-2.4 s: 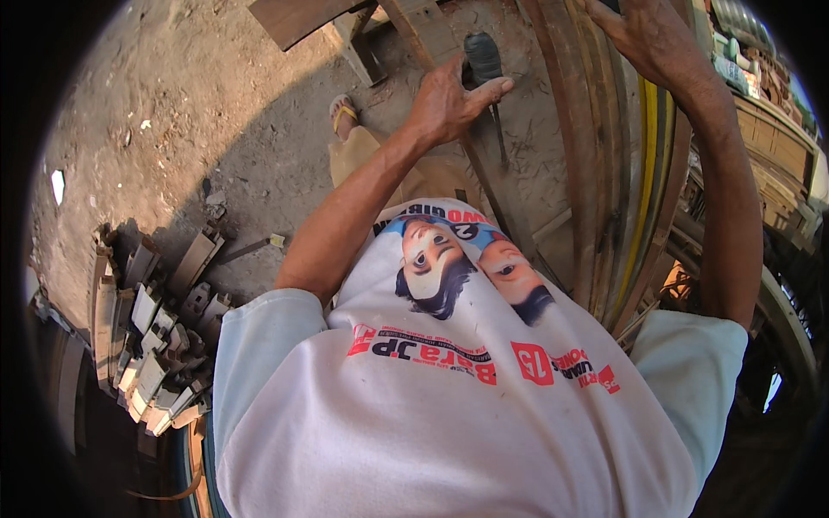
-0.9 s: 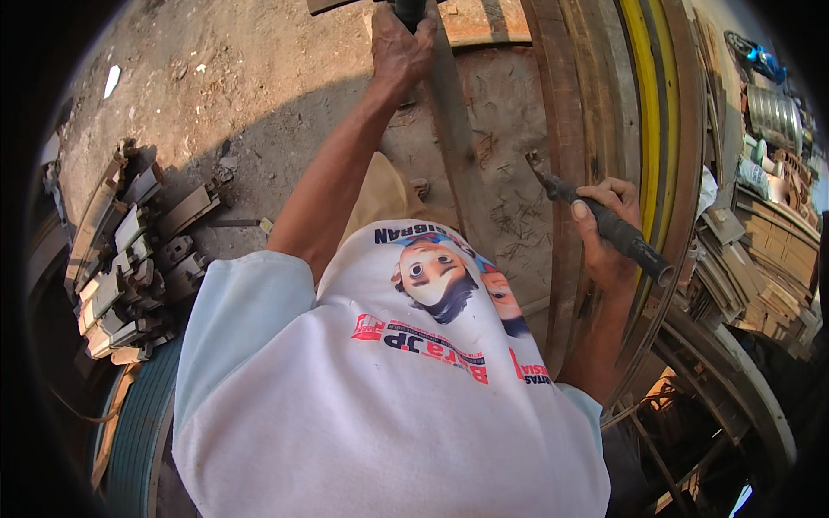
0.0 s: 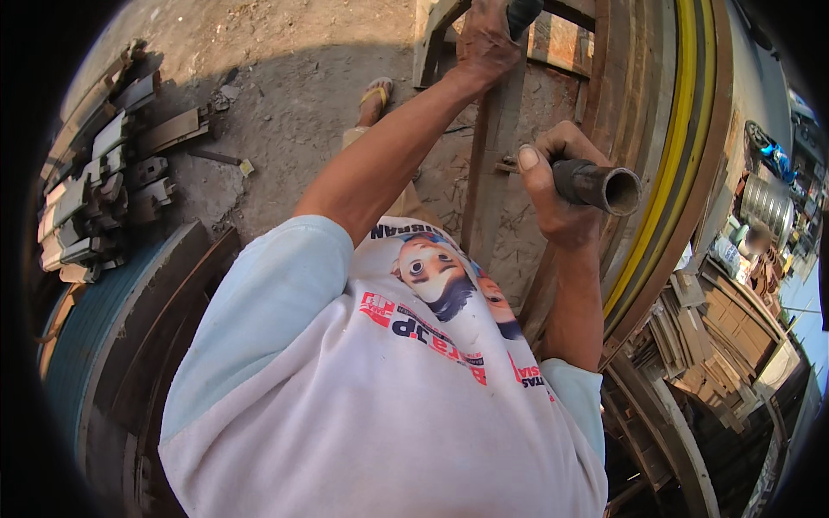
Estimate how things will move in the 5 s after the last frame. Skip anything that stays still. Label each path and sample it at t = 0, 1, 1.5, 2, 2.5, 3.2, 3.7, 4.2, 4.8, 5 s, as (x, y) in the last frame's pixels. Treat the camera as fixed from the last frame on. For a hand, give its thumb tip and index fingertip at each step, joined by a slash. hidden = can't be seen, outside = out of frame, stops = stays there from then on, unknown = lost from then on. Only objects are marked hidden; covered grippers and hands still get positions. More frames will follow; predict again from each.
chisel with black wrapped handle: (517, 18) (506, 21) outside outside hidden hidden hidden hidden hidden hidden
claw hammer with black wrapped handle: (570, 180) (663, 273) (633, 109) (596, 68) (590, 34) (548, 25) (586, 43) outside outside outside
long weathered wooden plank: (496, 129) (496, 72) (484, 10) stops
left hand: (520, 19)/outside (514, 31)/(498, 6) outside outside unknown
right hand: (513, 163)/(530, 165) (679, 241)/(667, 233) (622, 52)/(616, 70) (585, 28)/(589, 45) (593, 2)/(584, 21) (568, 7)/(554, 16) (609, 37)/(587, 36) outside outside outside

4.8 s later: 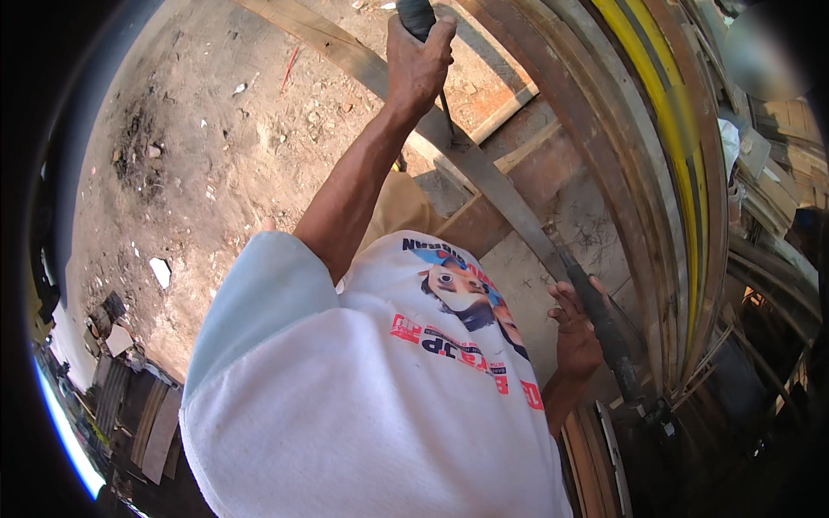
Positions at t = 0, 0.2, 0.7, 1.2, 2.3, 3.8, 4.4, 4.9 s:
chisel with black wrapped handle: (426, 45) (428, 52) (429, 57) (434, 61) (420, 60) (392, 42) (391, 44) (386, 50)
claw hammer with black wrapped handle: (593, 308) (564, 293) (646, 32) outside (534, 63) (514, 84) (475, 89) (530, 94)
left hand: (448, 16)/(432, 20) (448, 18)/(438, 25) (450, 43)/(431, 46) (453, 47)/(432, 51) (438, 37)/(441, 47) (413, 24)/(399, 32) (409, 26)/(392, 26) (408, 24)/(382, 18)
right hand: (598, 310)/(593, 276) (574, 284)/(575, 266) (612, 41)/(629, 19) outside (536, 86)/(540, 59) (488, 72)/(498, 86) (446, 28)/(459, 38) (529, 32)/(534, 50)

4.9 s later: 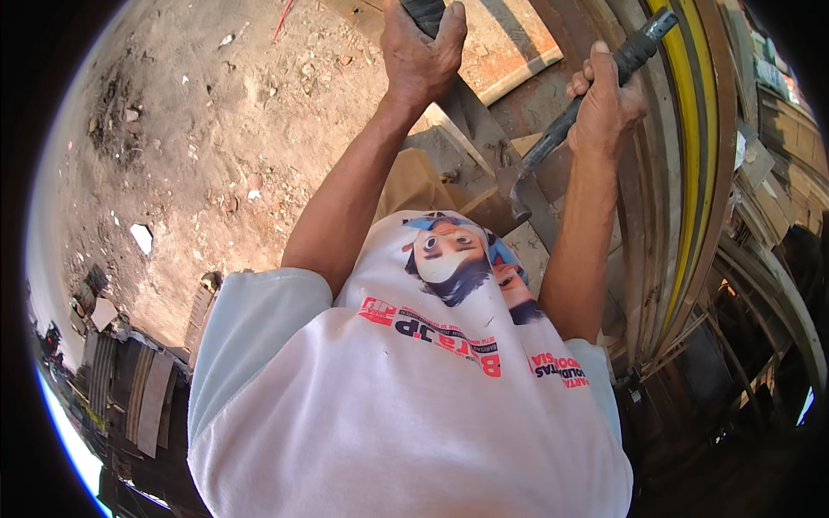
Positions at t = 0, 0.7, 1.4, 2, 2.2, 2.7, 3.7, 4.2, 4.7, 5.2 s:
chisel with black wrapped handle: (426, 23) (485, 25) (476, 32) (483, 40) (472, 50) (451, 51) (562, 220) (595, 184) (535, 131) (478, 88)
claw hammer with black wrapped handle: (583, 106) (582, 106) (611, 178) (627, 195) (625, 234) (643, 254) (611, 335) (620, 324) (606, 308) (553, 319)
long weathered wooden plank: (503, 162) (497, 154) (501, 161) (508, 166) (507, 163) (500, 153) (514, 186) stops
left hand: outside (501, 18)/(461, 4) (503, 25)/(463, 8) (509, 30)/(475, 15) (499, 45)/(471, 23) (479, 55)/(455, 32) (548, 242)/(557, 232) (610, 210)/(606, 171) (563, 146)/(548, 123) (520, 71)/(501, 57)
right hand: (599, 43)/(596, 60) (593, 49)/(593, 65) (650, 149)/(644, 165) (651, 185)/(644, 164) (683, 231)/(671, 216) (707, 257)/(667, 276) (663, 396)/(645, 389) (650, 332)/(637, 325) (635, 336)/(625, 318) (559, 356)/(561, 328)

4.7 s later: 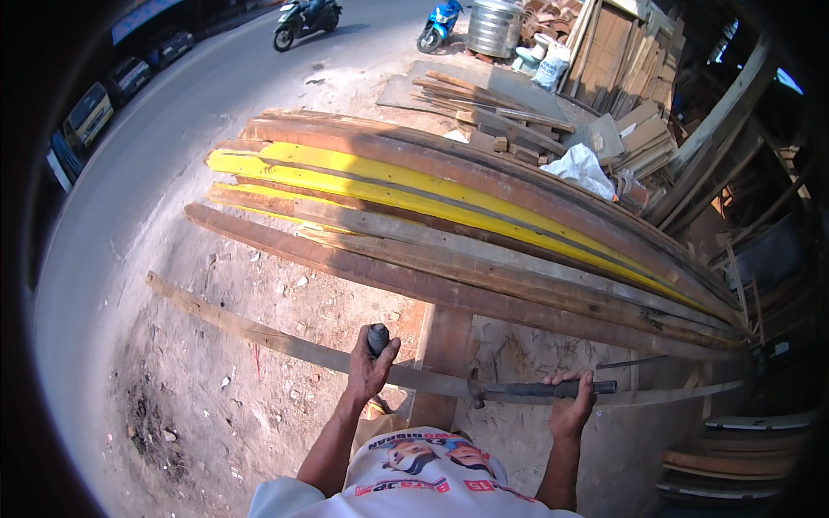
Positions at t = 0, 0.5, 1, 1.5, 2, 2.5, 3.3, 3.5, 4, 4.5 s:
chisel with black wrapped handle: (377, 347) (323, 351) (322, 325) (341, 306) (355, 304) (348, 310) (356, 319) (353, 320) (346, 311) (335, 322)
claw hammer with black wrapped handle: (544, 390) (536, 437) (514, 445) (467, 373) (418, 181) (394, 185) (394, 275) (448, 317) (471, 380) (482, 383)
left hand: (395, 341)/(383, 337) (327, 329)/(323, 329) (324, 296)/(317, 301) (354, 286)/(335, 290) (359, 286)/(351, 292) (354, 290)/(348, 299) (363, 301)/(354, 309) (356, 297)/(360, 305) (363, 297)/(347, 302) (341, 306)/(328, 310)
right hand: (591, 374)/(572, 376) (571, 454)/(552, 436) (510, 453)/(504, 445) (453, 375)/(459, 373) (384, 181)/(399, 180) (368, 197)/(385, 183) (399, 284)/(405, 270) (431, 331)/(444, 318) (453, 406)/(474, 385) (476, 378)/(471, 360)

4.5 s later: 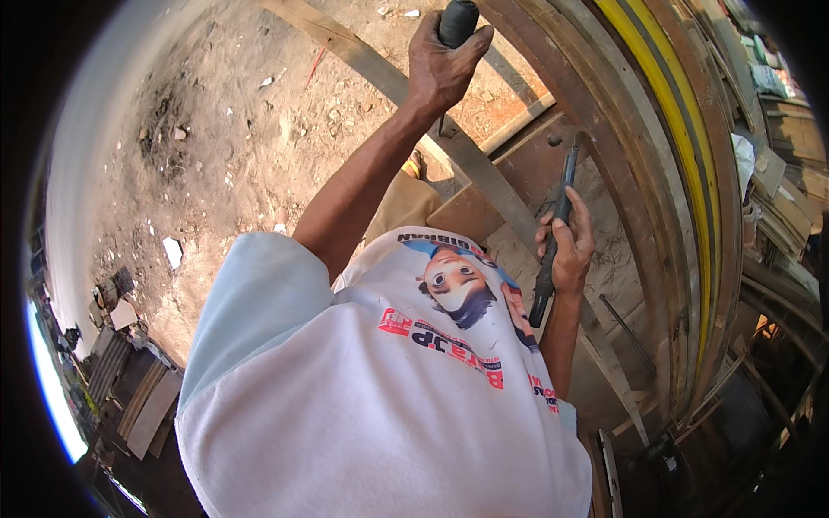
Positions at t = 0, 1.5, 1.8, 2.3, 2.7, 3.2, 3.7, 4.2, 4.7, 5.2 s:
chisel with black wrapped handle: (453, 41) (400, 94) (385, 87) (395, 92) (386, 87) (395, 86) (391, 84) (381, 86) (402, 92) (341, 117)
claw hammer with black wrapped handle: (557, 231) (414, 66) (502, 107) (496, 83) (540, 178) (464, 65) (409, 48) (515, 148) (530, 143) (533, 160)
long weathered wooden plank: (495, 189) (469, 143) (460, 143) (468, 146) (461, 145) (484, 157) (442, 121) (504, 186) (491, 174) (463, 153)
left hand: (478, 29)/(453, 25) (417, 111)/(429, 78) (404, 110)/(413, 80) (411, 114)/(419, 84) (405, 112)/(413, 83) (408, 112)/(422, 81) (412, 104)/(425, 76) (409, 110)/(418, 84) (419, 126)/(436, 90) (364, 128)/(360, 109)
right hand: (559, 220)/(564, 197) (379, 28)/(409, 30) (491, 60)/(497, 82) (497, 32)/(503, 71) (607, 159)/(595, 177) (423, 8)/(452, 44) (460, 19)/(466, 65) (499, 84)/(486, 112) (552, 75)/(544, 115) (604, 126)/(583, 143)

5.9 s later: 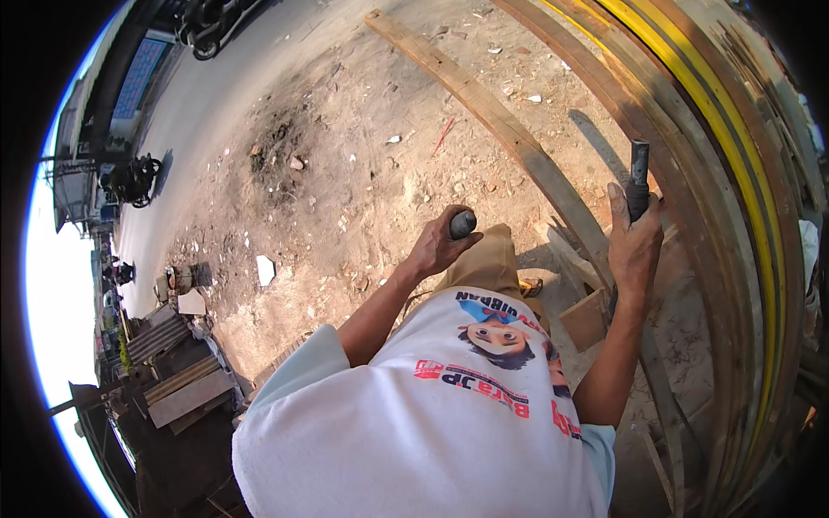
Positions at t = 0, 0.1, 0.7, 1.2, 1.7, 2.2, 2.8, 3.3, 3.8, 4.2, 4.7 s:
chisel with black wrapped handle: (459, 228) (451, 211) (509, 137) (523, 107) (497, 93) (514, 71) (533, 85) (523, 77) (523, 79) (520, 83) (492, 42)
claw hammer with black wrapped handle: (635, 220) (640, 246) (601, 164) (507, 220) (537, 240) (526, 181) (583, 151) (578, 145) (589, 135) (575, 155) (563, 162)
left hand: (482, 236)/(470, 215) (474, 219)/(461, 199) (521, 153)/(545, 146) (535, 131)/(552, 116) (509, 111)/(527, 86) (525, 85)/(540, 69) (541, 93)/(551, 86) (538, 83)/(547, 79) (536, 81)/(544, 79) (534, 93)/(535, 82) (507, 52)/(505, 53)
right hand: (613, 195)/(628, 211) (625, 209)/(633, 225) (654, 213)/(626, 176) (524, 229)/(515, 216) (523, 232)/(516, 247) (513, 175)/(510, 189) (565, 141)/(576, 154) (575, 141)/(588, 156) (582, 134)/(596, 141) (560, 150)/(572, 162) (551, 153)/(559, 163)

